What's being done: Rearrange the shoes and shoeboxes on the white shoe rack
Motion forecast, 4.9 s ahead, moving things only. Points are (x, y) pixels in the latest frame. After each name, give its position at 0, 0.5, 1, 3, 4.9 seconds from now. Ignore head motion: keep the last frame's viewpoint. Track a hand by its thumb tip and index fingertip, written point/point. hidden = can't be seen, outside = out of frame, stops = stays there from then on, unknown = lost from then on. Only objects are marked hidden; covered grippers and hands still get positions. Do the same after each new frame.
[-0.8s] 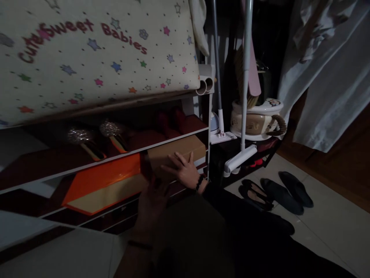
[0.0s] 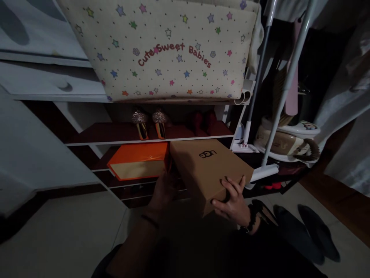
brown cardboard shoebox: (209, 171) (207, 190) (218, 186) (208, 156) (208, 156)
orange shoebox: (140, 161) (140, 161) (140, 161) (140, 161) (135, 190)
left hand: (166, 170)/(174, 169) (172, 169)/(180, 167) (171, 170)/(177, 171) (144, 185)/(144, 185) (97, 195)/(111, 186)
right hand: (214, 204)/(210, 201) (222, 233)/(255, 201) (248, 202)/(244, 193) (215, 177)/(232, 164) (158, 208)/(184, 179)

